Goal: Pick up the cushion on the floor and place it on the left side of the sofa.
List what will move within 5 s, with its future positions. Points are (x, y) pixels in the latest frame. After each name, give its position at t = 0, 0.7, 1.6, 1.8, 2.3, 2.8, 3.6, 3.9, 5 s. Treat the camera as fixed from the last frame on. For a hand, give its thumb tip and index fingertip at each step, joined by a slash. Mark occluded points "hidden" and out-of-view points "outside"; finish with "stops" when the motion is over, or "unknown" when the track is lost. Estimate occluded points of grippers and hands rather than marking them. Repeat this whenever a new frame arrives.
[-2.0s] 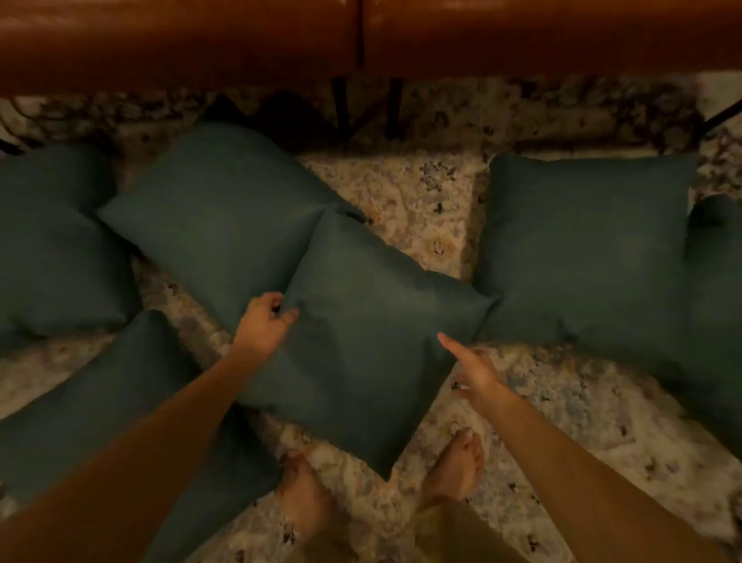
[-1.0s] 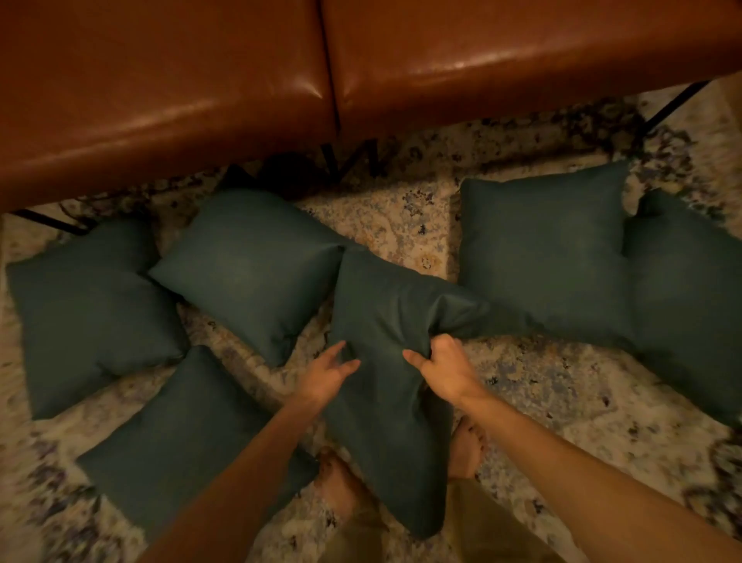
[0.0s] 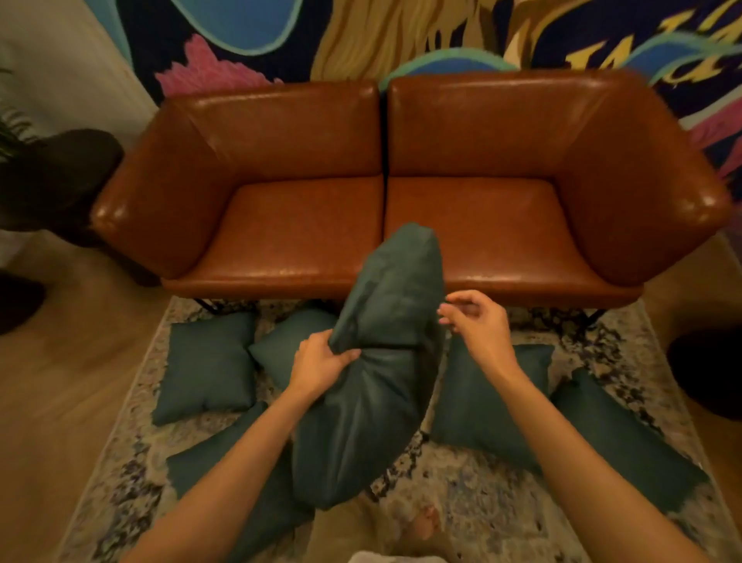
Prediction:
dark teal square cushion: (377, 366) (337, 309) (298, 235) (290, 227) (269, 211) (258, 228) (251, 219) (247, 218) (237, 230)
left hand: (362, 351)/(353, 339) (258, 246)/(267, 251) (197, 151)/(194, 155) (211, 139)/(202, 143) (205, 136)/(193, 124) (195, 172)/(192, 167) (168, 159)/(164, 152) (191, 175)/(172, 157) (162, 184)/(146, 192)
right hand: (440, 309)/(444, 303) (300, 239)/(327, 230) (240, 161)/(248, 169) (244, 145)/(250, 155) (243, 129)/(256, 144) (243, 109)/(265, 111) (241, 101)/(249, 106) (246, 124)/(242, 111) (213, 119)/(219, 120)

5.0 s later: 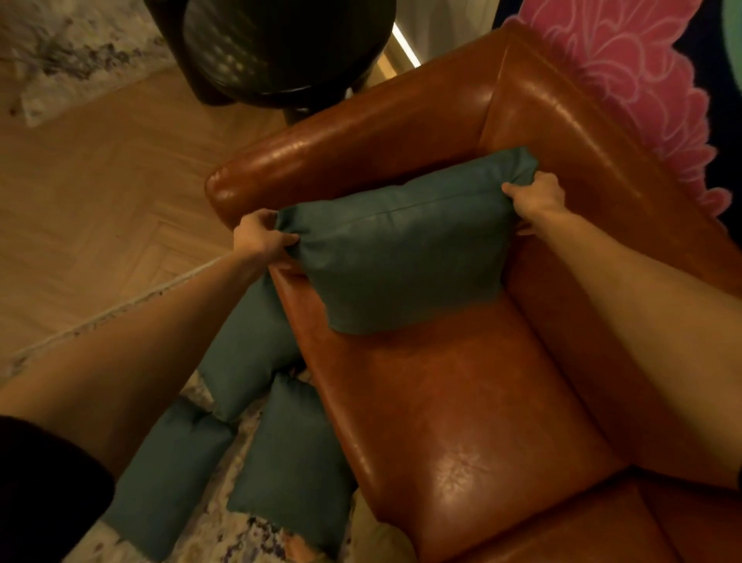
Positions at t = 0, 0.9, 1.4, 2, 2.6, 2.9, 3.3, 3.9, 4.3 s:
dark teal square cushion: (406, 246) (400, 227) (417, 227) stops
dark teal square cushion: (292, 462) (292, 462) (292, 462) (292, 462) (292, 462) (292, 462) (292, 462) (288, 487) (246, 544)
left hand: (300, 237)/(281, 217) (284, 243)/(260, 220) (280, 279)/(258, 256) (217, 452)/(229, 449) (142, 540)/(152, 538) (180, 534)/(193, 533) (232, 494)/(236, 485) (236, 482)/(238, 485) (189, 514)/(200, 512)
right hand: (500, 183)/(510, 182) (460, 208)/(481, 179) (441, 260)/(440, 245) (338, 472)/(327, 471) outside outside (330, 533)/(326, 534) (321, 512)/(331, 512) outside/(320, 549)

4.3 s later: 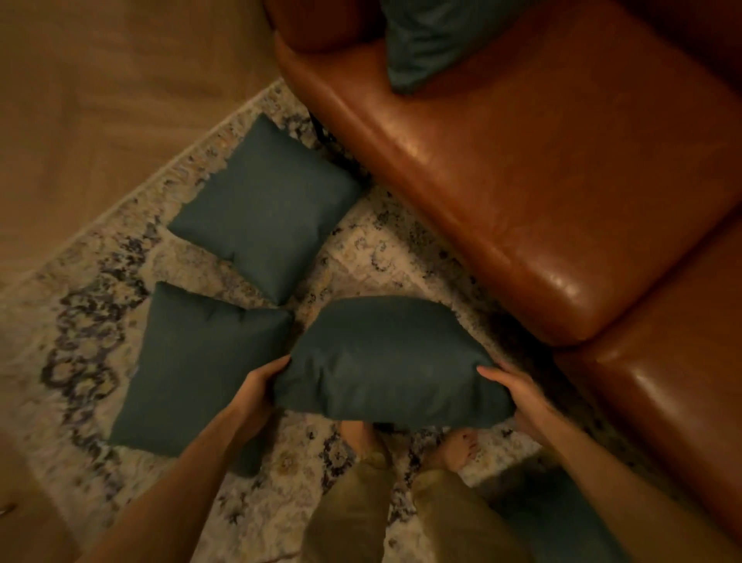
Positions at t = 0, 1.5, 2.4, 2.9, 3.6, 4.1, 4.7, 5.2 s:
dark teal square cushion: (388, 362) outside hidden outside outside outside outside outside
left hand: (290, 363)/(302, 361) outside unknown

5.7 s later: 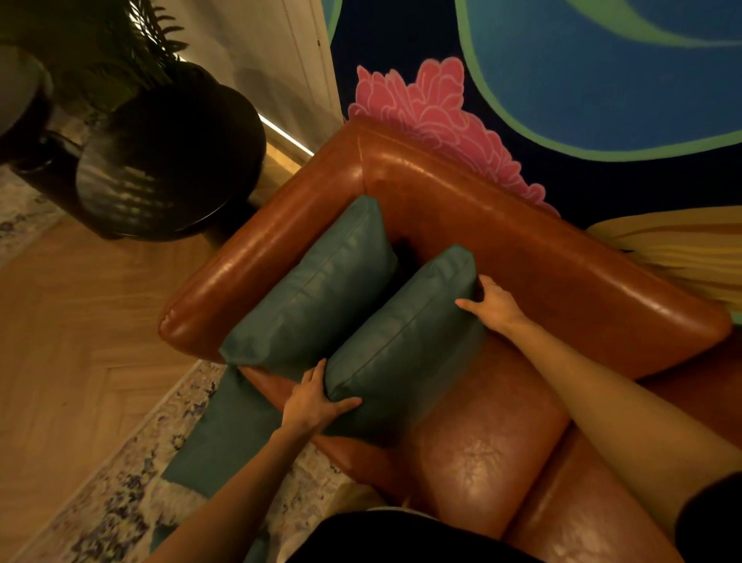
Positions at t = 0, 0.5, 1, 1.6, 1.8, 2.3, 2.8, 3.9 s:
dark teal square cushion: (168, 540) (168, 540) (168, 540) (168, 540) (168, 540) (168, 540) outside outside
left hand: (362, 398)/(323, 356) (351, 396)/(344, 367) (381, 466)/(393, 464) outside outside outside outside outside
right hand: (456, 302)/(474, 280) (471, 359)/(469, 356) (484, 441)/(487, 464) outside outside outside outside outside

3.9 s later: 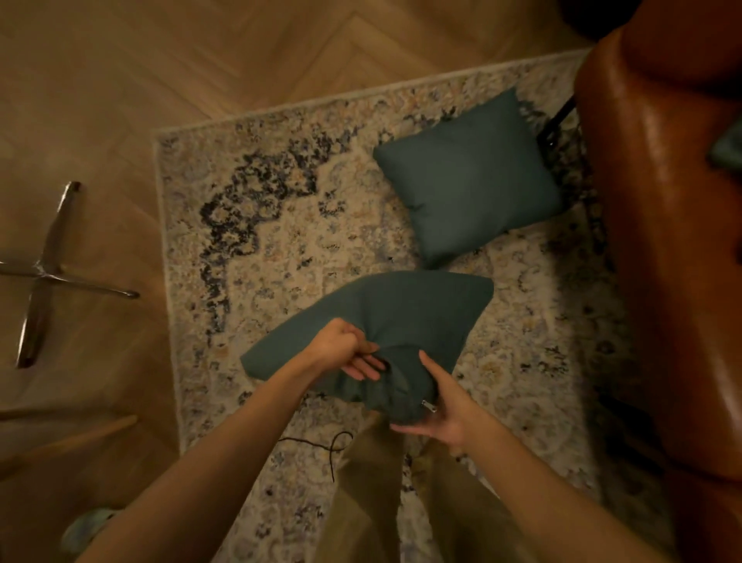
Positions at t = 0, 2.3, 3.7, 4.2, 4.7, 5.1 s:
dark teal square cushion: (377, 337) outside outside outside outside outside
right hand: (414, 357)/(405, 379) outside outside outside outside outside

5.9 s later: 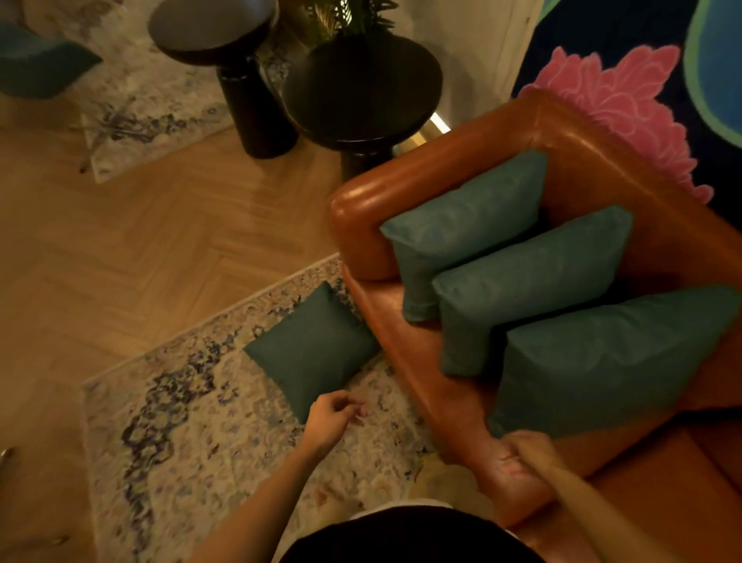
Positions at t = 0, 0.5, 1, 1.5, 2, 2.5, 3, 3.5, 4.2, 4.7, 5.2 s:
dark teal square cushion: (313, 348) (313, 348) (313, 348) (313, 348) (313, 348) (314, 348) (275, 357) (277, 380) (321, 369) (445, 460) outside
left hand: (352, 410)/(363, 411) (212, 459)/(222, 451) (172, 437)/(183, 431) (184, 359)/(192, 361) (249, 341)/(253, 343) (249, 357)/(257, 348) (238, 320)/(239, 323) (229, 318)/(215, 336) (266, 287)/(278, 265) (421, 359)/(421, 310) (610, 523)/(597, 441)
right hand: (515, 451)/(511, 457) (363, 445)/(358, 452) (358, 428)/(362, 431) (327, 369)/(322, 372) (313, 401)/(308, 400) (309, 393)/(315, 397) (308, 375)/(318, 384) (325, 416)/(335, 424) (395, 419)/(387, 436) outside outside

